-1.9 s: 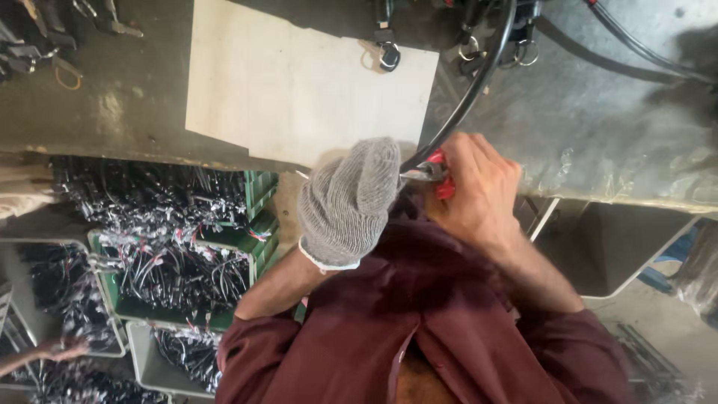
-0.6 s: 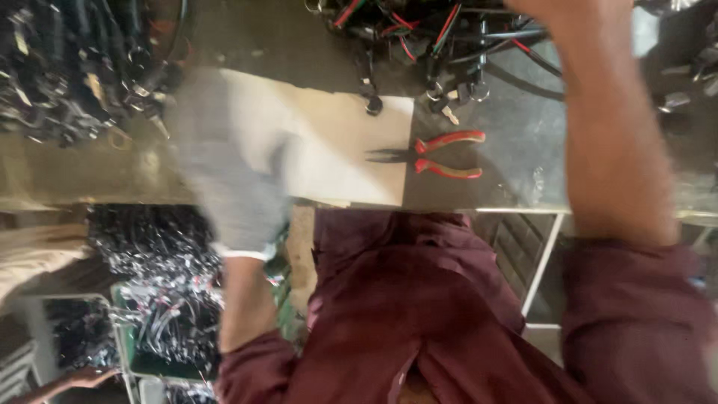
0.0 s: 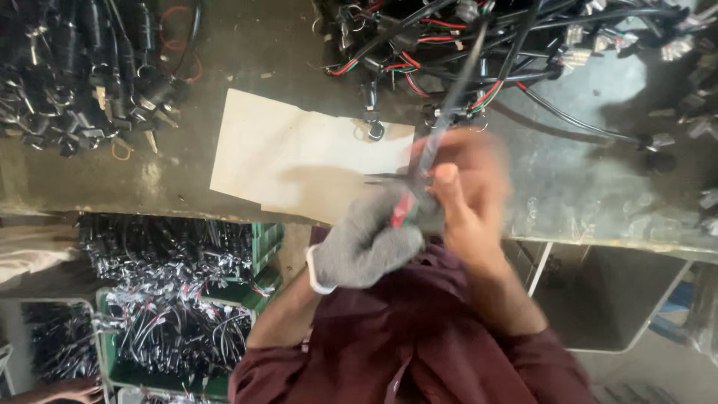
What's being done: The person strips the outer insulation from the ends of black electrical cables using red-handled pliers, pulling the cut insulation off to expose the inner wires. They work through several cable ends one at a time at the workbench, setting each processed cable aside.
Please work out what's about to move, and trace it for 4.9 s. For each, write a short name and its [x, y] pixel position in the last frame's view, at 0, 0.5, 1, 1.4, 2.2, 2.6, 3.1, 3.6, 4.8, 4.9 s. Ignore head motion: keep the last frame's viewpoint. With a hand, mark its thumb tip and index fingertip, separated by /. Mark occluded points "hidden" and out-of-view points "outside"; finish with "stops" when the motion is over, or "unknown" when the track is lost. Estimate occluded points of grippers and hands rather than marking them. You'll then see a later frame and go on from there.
red-handled pliers: [413, 177] [413, 177] [413, 177] [413, 177] [413, 177] [413, 177] [413, 177] [413, 177] [419, 195] [413, 190]
black cable with key switch: [449, 112] [351, 245] [469, 251] [461, 250] [278, 230] [266, 198] [280, 214] [299, 213] [449, 130] [453, 136]
left hand: [410, 238]/[410, 218] [339, 207]/[366, 196] [445, 277]/[455, 269] [414, 245]/[425, 226] [394, 223]/[378, 199] [386, 221]/[373, 194] [398, 238]/[404, 193] [399, 249]/[407, 225] [374, 212]/[387, 170] [371, 216]/[379, 166]
right hand: [423, 167]/[422, 144] [377, 258]/[374, 236] [496, 238]/[472, 231] [643, 215]/[599, 199] [410, 213]/[392, 184] [392, 215]/[389, 184] [401, 222]/[377, 205] [415, 241]/[374, 210] [419, 205]/[413, 188] [422, 198]/[408, 175]

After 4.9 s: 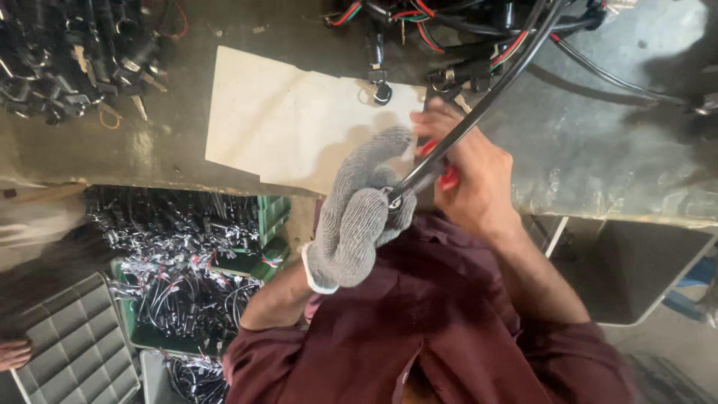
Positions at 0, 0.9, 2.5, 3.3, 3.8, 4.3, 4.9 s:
red-handled pliers: [434, 166] [430, 186] [418, 120] stops
black cable with key switch: hidden hidden hidden [371, 125] [344, 145] [511, 239] [371, 111]
left hand: [387, 196]/[396, 139] [408, 216]/[382, 158] [269, 105]/[212, 38] [410, 192]/[428, 185] [333, 161]/[356, 151] [484, 264]/[481, 228] [376, 176]/[399, 159]
right hand: [444, 174]/[428, 149] [411, 179]/[434, 165] [426, 0]/outside [386, 219]/[375, 209] [405, 178]/[410, 165] outside/[701, 334] [427, 185]/[398, 163]

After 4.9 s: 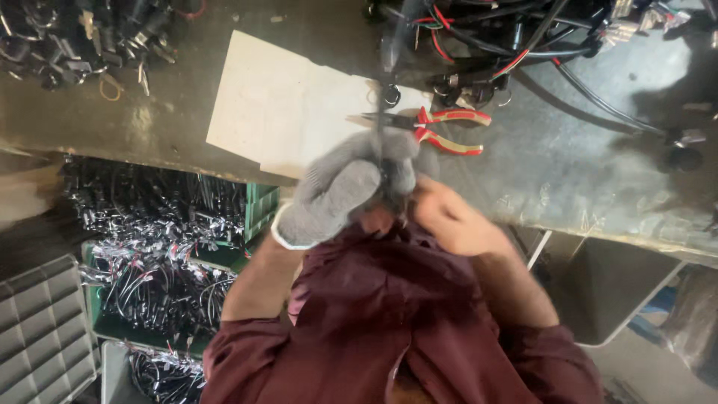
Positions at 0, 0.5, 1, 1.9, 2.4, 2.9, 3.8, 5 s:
red-handled pliers: [424, 126] [424, 126] [424, 126] [424, 126] [424, 128] [455, 190] [426, 195] [430, 199]
black cable with key switch: [383, 112] [292, 148] [391, 107] [330, 204] [355, 82] [459, 121] [458, 131] [405, 211]
left hand: [385, 175]/[407, 161] [402, 204]/[379, 178] [396, 210]/[394, 150] [408, 242]/[415, 223] [383, 165]/[384, 130] [390, 213]/[405, 200] [409, 229]/[384, 158] [411, 246]/[408, 180]
right hand: [427, 190]/[400, 166] [422, 192]/[414, 167] [427, 198]/[416, 166] [419, 241]/[388, 224] [401, 185]/[432, 132] [427, 188]/[434, 173] [419, 199]/[422, 172] [416, 203]/[430, 187]

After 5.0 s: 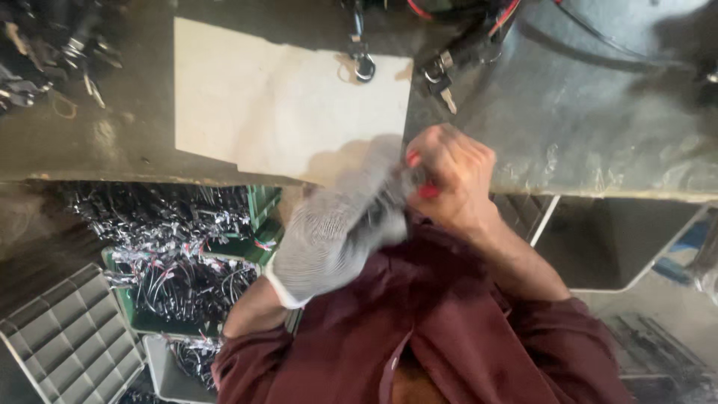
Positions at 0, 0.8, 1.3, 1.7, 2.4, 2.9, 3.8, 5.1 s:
red-handled pliers: [417, 176] [434, 111] stops
black cable with key switch: hidden hidden hidden hidden [569, 65] [381, 176] [466, 75] [265, 145]
left hand: [398, 233]/[385, 162] [185, 90]/[100, 102] [327, 103]/[309, 46] [341, 46]/outside [402, 160]/[424, 160] [345, 183]/[392, 154] [404, 170]/[435, 151] [394, 174]/[388, 144]

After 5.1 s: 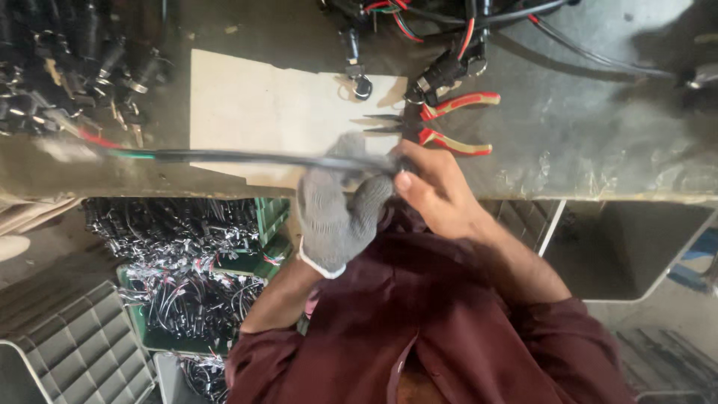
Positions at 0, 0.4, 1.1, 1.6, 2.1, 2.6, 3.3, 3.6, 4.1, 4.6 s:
red-handled pliers: [426, 125] [426, 125] [426, 125] [442, 166] [420, 178] [414, 179] [408, 195] [405, 183] [401, 164] [416, 134]
black cable with key switch: [269, 158] [282, 159] [284, 58] [439, 92] [443, 105] [420, 108] [435, 110] [482, 130] [343, 186] [146, 5]
left hand: [390, 183]/[384, 155] [401, 216]/[409, 179] [343, 158]/[360, 137] [385, 191]/[408, 183] [375, 194]/[380, 140] [401, 215]/[367, 147] [388, 203]/[364, 155] [400, 248]/[397, 170] [346, 189]/[321, 147] [337, 130]/[275, 73]
right hand: [404, 182]/[391, 172] [395, 193]/[373, 182] [389, 172]/[431, 117] [482, 173]/[451, 149] [420, 164]/[415, 143] [400, 184]/[405, 152] [392, 200]/[408, 174] [399, 184]/[406, 162] [381, 174]/[407, 140] outside

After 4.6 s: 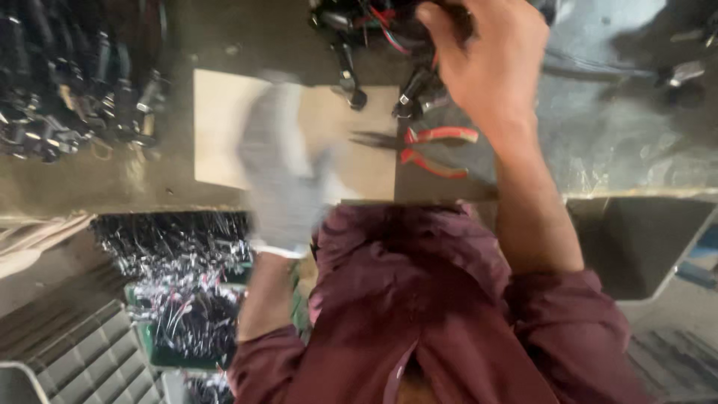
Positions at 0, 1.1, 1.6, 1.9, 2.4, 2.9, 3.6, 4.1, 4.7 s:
black cable with key switch: [454, 28] [376, 179] [527, 244] [485, 194] [301, 183] [318, 202] [303, 203] [284, 197] [325, 56]
left hand: [333, 139]/[270, 87] [370, 219]/[382, 199] [501, 278]/[506, 266] [433, 224]/[426, 206] [377, 171]/[374, 149] [394, 190]/[372, 164] [409, 182]/[405, 147] [402, 221]/[408, 177] [377, 167]/[380, 122]
right hand: [422, 9]/[446, 7] [370, 209]/[361, 171] outside/[627, 293] outside/[643, 222] [407, 163]/[425, 127] [413, 176]/[405, 134] [411, 176]/[396, 164] [397, 195]/[367, 180] [391, 192]/[407, 128]

